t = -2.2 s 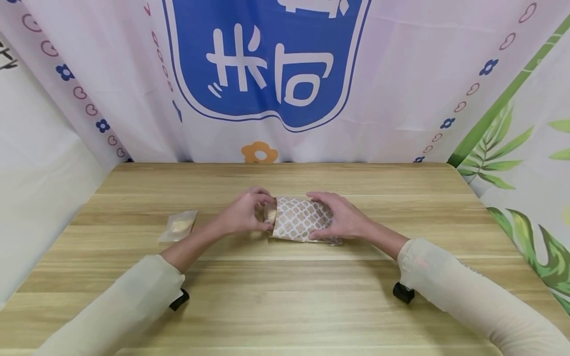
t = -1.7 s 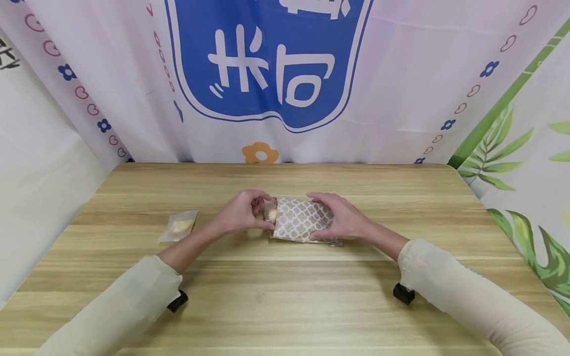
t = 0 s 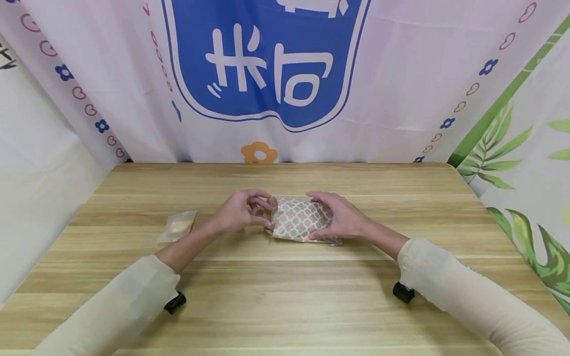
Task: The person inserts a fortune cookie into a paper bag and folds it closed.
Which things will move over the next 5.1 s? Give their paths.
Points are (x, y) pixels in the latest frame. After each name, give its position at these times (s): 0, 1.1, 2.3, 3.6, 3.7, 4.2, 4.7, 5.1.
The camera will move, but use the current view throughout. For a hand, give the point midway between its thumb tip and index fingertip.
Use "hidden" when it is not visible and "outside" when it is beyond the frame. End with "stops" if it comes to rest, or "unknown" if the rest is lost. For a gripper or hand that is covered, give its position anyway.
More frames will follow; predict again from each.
left hand: (264, 211) (269, 215) (268, 215) (211, 202) (208, 201) (191, 200) (182, 214) (182, 214)

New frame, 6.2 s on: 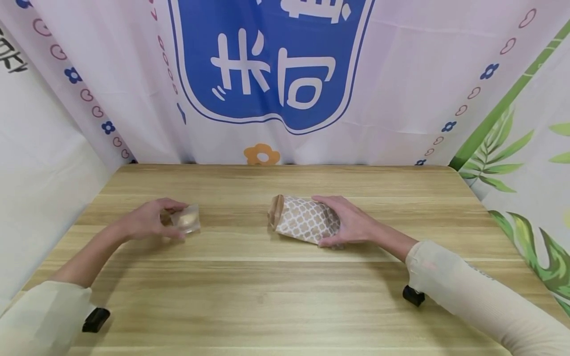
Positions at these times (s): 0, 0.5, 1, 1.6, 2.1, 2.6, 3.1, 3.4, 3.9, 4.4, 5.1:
fortune cookie in clear wrapper: (186, 220) (188, 219) (195, 218) (202, 214) (208, 215) (222, 214) (230, 213) (236, 213) (247, 211) (259, 208) (262, 213)
left hand: (179, 221) (183, 220) (191, 219) (195, 214) (203, 215) (213, 213) (221, 212) (227, 210) (235, 208) (246, 207) (250, 212)

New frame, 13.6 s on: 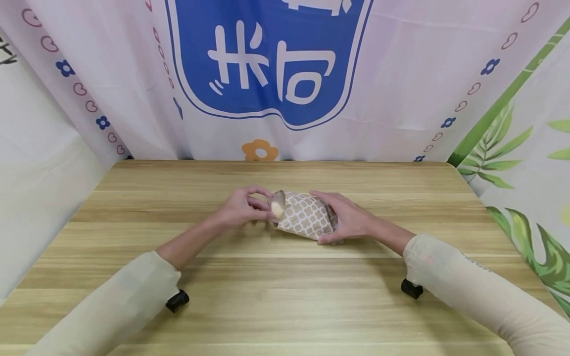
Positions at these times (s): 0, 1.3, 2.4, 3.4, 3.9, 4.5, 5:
left hand: (266, 208) (276, 210) (270, 210) (278, 210) (275, 208) (249, 202) (259, 208)

